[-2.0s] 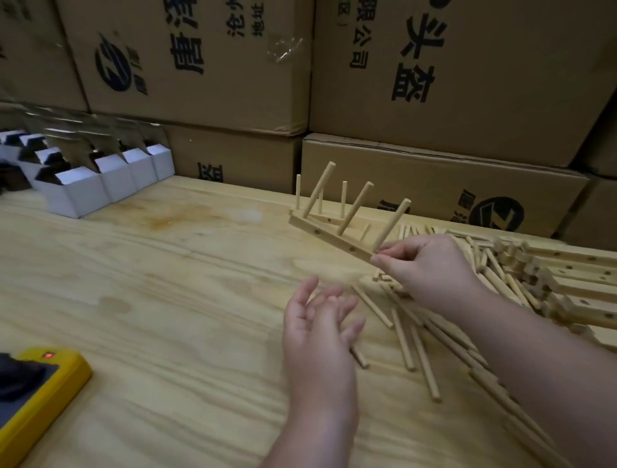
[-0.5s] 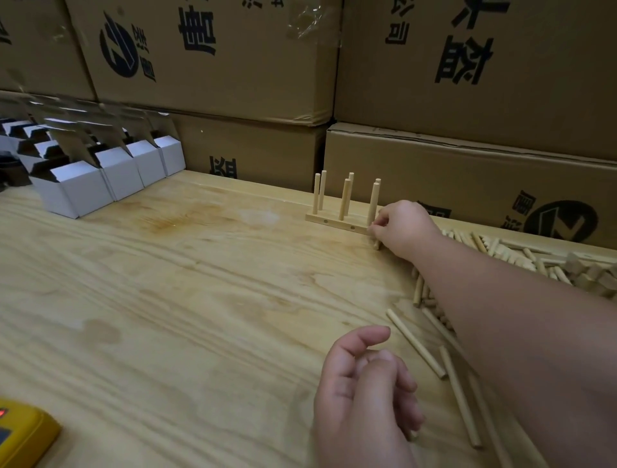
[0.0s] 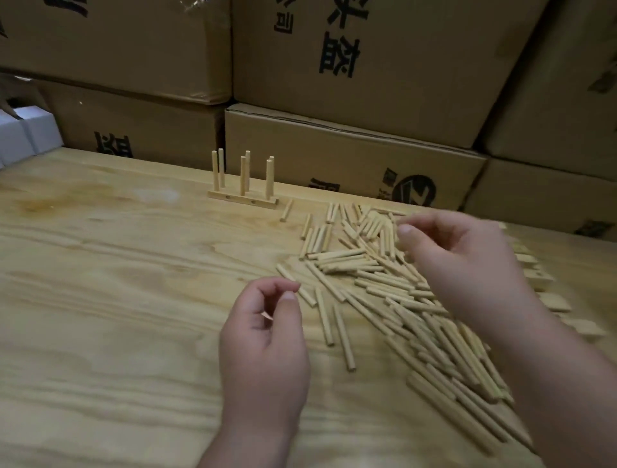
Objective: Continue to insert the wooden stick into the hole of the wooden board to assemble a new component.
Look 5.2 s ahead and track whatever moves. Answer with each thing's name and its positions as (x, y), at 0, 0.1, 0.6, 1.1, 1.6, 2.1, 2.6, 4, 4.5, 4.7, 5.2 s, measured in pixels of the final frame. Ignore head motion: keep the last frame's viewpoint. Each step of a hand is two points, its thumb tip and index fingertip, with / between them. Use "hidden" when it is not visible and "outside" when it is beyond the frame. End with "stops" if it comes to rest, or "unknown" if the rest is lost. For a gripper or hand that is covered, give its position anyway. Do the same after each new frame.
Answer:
wooden bar with drilled holes: hidden hidden (550, 363) (536, 359) (535, 296) (326, 275) (334, 304) (364, 379) (371, 390) (377, 394) (375, 372)
round wooden dowel: hidden hidden hidden hidden hidden hidden hidden hidden (408, 327) (413, 330) (423, 314)
round wooden dowel: hidden hidden hidden hidden hidden hidden hidden hidden hidden (472, 339) (489, 322)
left hand: (289, 299)/(299, 288) (299, 312)/(294, 280) (353, 349)/(350, 297) (360, 356)/(382, 314) (394, 355)/(390, 296) (323, 301)/(335, 306) (321, 290)/(346, 288) (372, 318)/(394, 325) (391, 332)/(395, 331) (403, 342)/(396, 335) (380, 316)/(408, 350)
right hand: (398, 223)/(392, 222) (448, 264)/(440, 271) (548, 337)/(542, 317) (501, 355)/(492, 336) (510, 296)/(503, 287) (427, 336)/(440, 337) (407, 393)/(431, 376) (423, 323)/(417, 330) (421, 331)/(427, 341) (426, 328)/(429, 344) (435, 304)/(435, 325)

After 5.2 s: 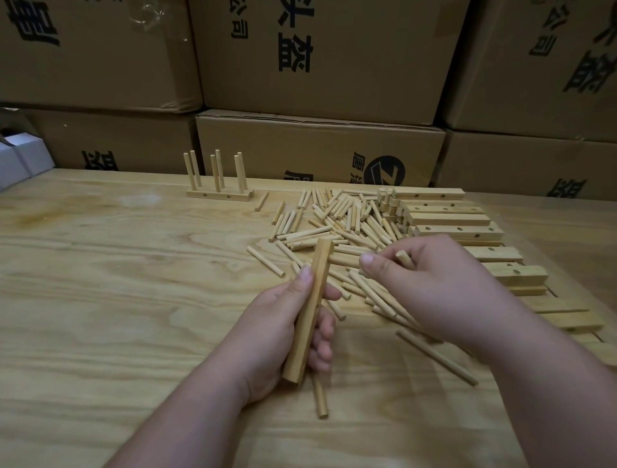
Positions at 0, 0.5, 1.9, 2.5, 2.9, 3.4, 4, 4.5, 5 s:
wooden bar with drilled holes: (308, 311) (302, 302) (280, 275) (298, 277) (305, 276) (279, 267) (277, 269) (283, 270) (314, 301)
round wooden dowel: (351, 261) (347, 252) (317, 216) (344, 228) (358, 234) (300, 201) (298, 205) (307, 208) (353, 228)
round wooden dowel: hidden (390, 252) (353, 274) (327, 283) (328, 282) (304, 247) (304, 242) (307, 246) (318, 267)
round wooden dowel: (405, 259) (405, 251) (377, 272) (365, 282) (369, 276) (358, 288) (313, 283) (309, 294) (273, 316)
left hand: (313, 266)/(344, 295) (298, 259)/(323, 287) (269, 250)/(302, 242) (293, 263)/(309, 277) (300, 262)/(319, 266) (272, 257)/(311, 269) (268, 258)/(301, 262) (275, 261)/(308, 271) (308, 286)/(352, 309)
right hand: (357, 249)/(365, 270) (361, 252)/(375, 264) (337, 273)/(342, 275) (324, 285)/(329, 289) (331, 276)/(334, 284) (343, 253)/(333, 259) (322, 272)/(311, 269) (310, 304)/(300, 286) (368, 262)/(353, 220)

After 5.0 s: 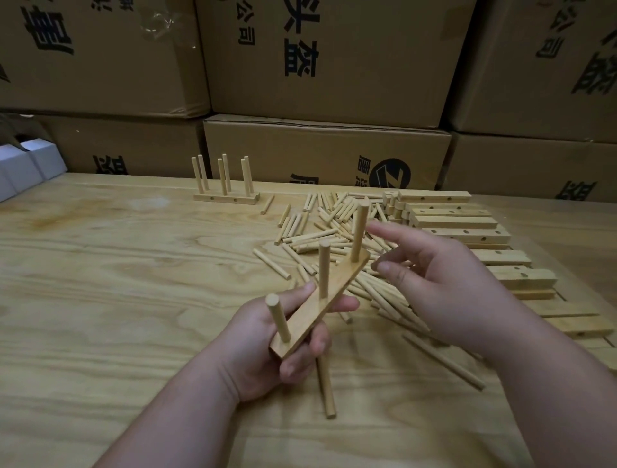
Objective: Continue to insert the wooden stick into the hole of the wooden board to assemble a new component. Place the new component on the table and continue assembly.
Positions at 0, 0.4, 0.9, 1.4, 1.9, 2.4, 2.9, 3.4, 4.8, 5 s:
wooden bar with drilled holes: (320, 303) (313, 307) (266, 206) (218, 205) (214, 203) (215, 200) (216, 199) (217, 198) (224, 201) (224, 201)
round wooden dowel: (359, 232) (375, 242) (343, 169) (242, 178) stops
round wooden dowel: (324, 270) (326, 264) (280, 162) (208, 180) (213, 181) (214, 178) (216, 177) (217, 176) (221, 178) (221, 178)
round wooden dowel: (280, 318) (271, 293) (222, 156) (180, 186) (186, 182) (188, 178) (191, 177) (190, 174) (197, 176) (197, 176)
left hand: (314, 289)/(357, 312) (299, 282)/(360, 319) (248, 259)/(259, 254) (220, 262)/(229, 266) (223, 262)/(240, 264) (225, 263)/(242, 263) (228, 263)/(245, 265) (230, 265)/(246, 266) (232, 265)/(247, 264) (246, 266)/(265, 271)
right hand: (374, 265)/(358, 224) (375, 284)/(361, 274) (336, 218)/(330, 196) (255, 194)/(251, 194) (248, 197)/(248, 203) (249, 200)/(248, 205) (246, 203)/(250, 203) (245, 200)/(251, 197) (272, 171)/(278, 164) (313, 210)/(316, 199)

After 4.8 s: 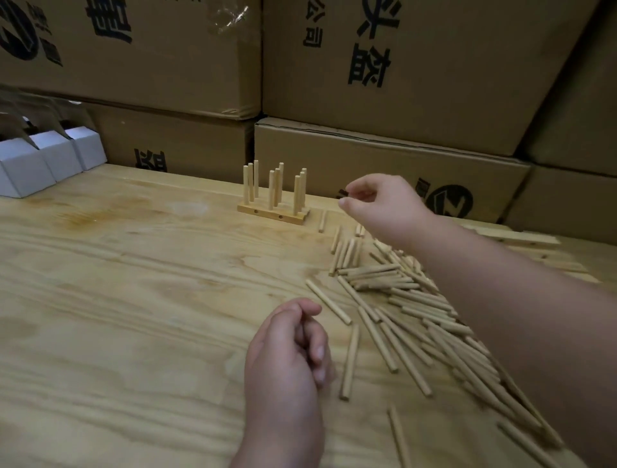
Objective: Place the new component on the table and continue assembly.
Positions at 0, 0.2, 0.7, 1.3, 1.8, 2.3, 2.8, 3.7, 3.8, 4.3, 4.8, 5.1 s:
pale wooden bar with drilled holes: hidden hidden outside outside outside (380, 434) (389, 449) (435, 437) (430, 438) (405, 463) outside outside
round wooden dowel: hidden hidden hidden hidden hidden hidden hidden hidden (509, 419) (513, 422) (506, 396) (494, 411)
round wooden dowel: hidden hidden hidden hidden hidden hidden hidden hidden hidden hidden (552, 398) (568, 414)
darker wooden dowel: (399, 437) (399, 437) (399, 437) (427, 458) outside outside stops
left hand: (295, 309)/(322, 316) (323, 322)/(346, 331) (426, 395)/(419, 400) (442, 448)/(455, 432) outside/(510, 421) (361, 364)/(398, 371) (385, 381)/(412, 394) (406, 388)/(438, 388) (402, 389)/(431, 388) (415, 387)/(432, 411) (407, 383)/(415, 409) (414, 389)/(418, 384)
right hand: (340, 195)/(343, 185) (413, 262)/(414, 247) outside outside outside/(532, 449) (530, 440)/(533, 401) (523, 442)/(528, 396) (513, 427)/(514, 404) (515, 428)/(515, 408) (520, 430)/(527, 424) (553, 411)/(552, 401) (557, 433)/(537, 415)

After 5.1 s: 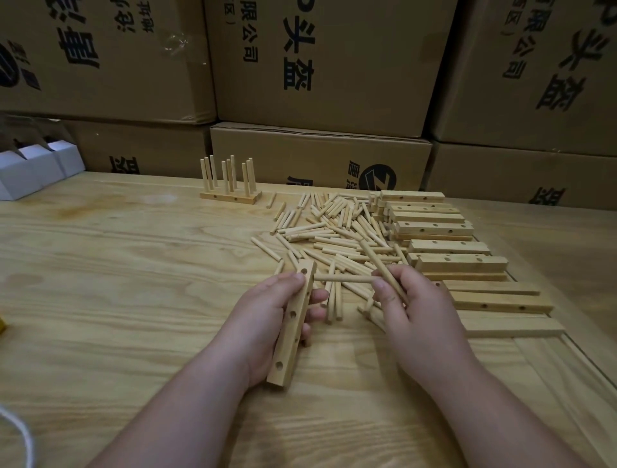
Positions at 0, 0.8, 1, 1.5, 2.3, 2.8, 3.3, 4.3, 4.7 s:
pale wooden bar with drilled holes: (292, 321) (337, 350) (361, 331) (301, 284) (292, 316) (294, 324) (291, 330) (290, 334) (292, 346)
round wooden dowel: (345, 278) (351, 258) (390, 245) (373, 256) (347, 271) (351, 277) (347, 281) (345, 285) (345, 292)
round wooden dowel: (384, 271) (403, 253) (444, 255) (420, 259) (391, 271) (394, 271) (389, 278) (389, 269) (383, 269)
left hand: (302, 276)/(309, 277) (352, 320)/(352, 297) (343, 317)/(350, 288) (279, 252)/(306, 262) (296, 265)/(316, 285) (307, 270)/(324, 290) (307, 265)/(323, 286) (306, 266)/(323, 296) (309, 268)/(326, 303)
right hand: (376, 281)/(370, 277) (387, 266)/(378, 273) (426, 260)/(414, 270) (404, 267)/(396, 271) (378, 277)/(373, 275) (382, 282)/(378, 276) (377, 289)/(372, 282) (379, 281)/(380, 304) (375, 282)/(382, 310)

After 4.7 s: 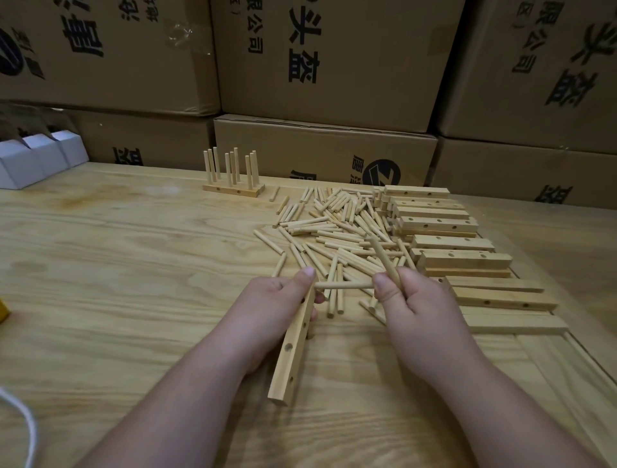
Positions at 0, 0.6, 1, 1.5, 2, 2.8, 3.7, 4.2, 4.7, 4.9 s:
pale wooden bar with drilled holes: (293, 338) (314, 295) (299, 278) (310, 287) (309, 288) (313, 288) (322, 265) (318, 261) (276, 256) (249, 256)
round wooden dowel: (347, 285) (372, 263) (352, 235) (365, 244) (363, 247) (360, 246) (368, 254) (363, 252) (315, 209) (271, 201)
round wooden dowel: (386, 262) (423, 253) (398, 272) (352, 286) (352, 286) (349, 292) (352, 296) (348, 296) (323, 252) (286, 236)
left hand: (311, 260)/(328, 296) (320, 254)/(339, 294) (295, 251)/(324, 279) (308, 256)/(333, 291) (308, 256)/(327, 297) (307, 258)/(318, 310) (319, 266)/(321, 311) (315, 263)/(319, 308) (260, 238)/(288, 274) (228, 240)/(265, 263)
right hand: (377, 275)/(384, 304) (408, 256)/(391, 282) (419, 274)/(409, 286) (364, 284)/(361, 272) (359, 295)/(358, 277) (354, 298)/(349, 297) (361, 292)/(356, 309) (357, 292)/(350, 306) (373, 272)/(372, 269) (327, 315)/(321, 316)

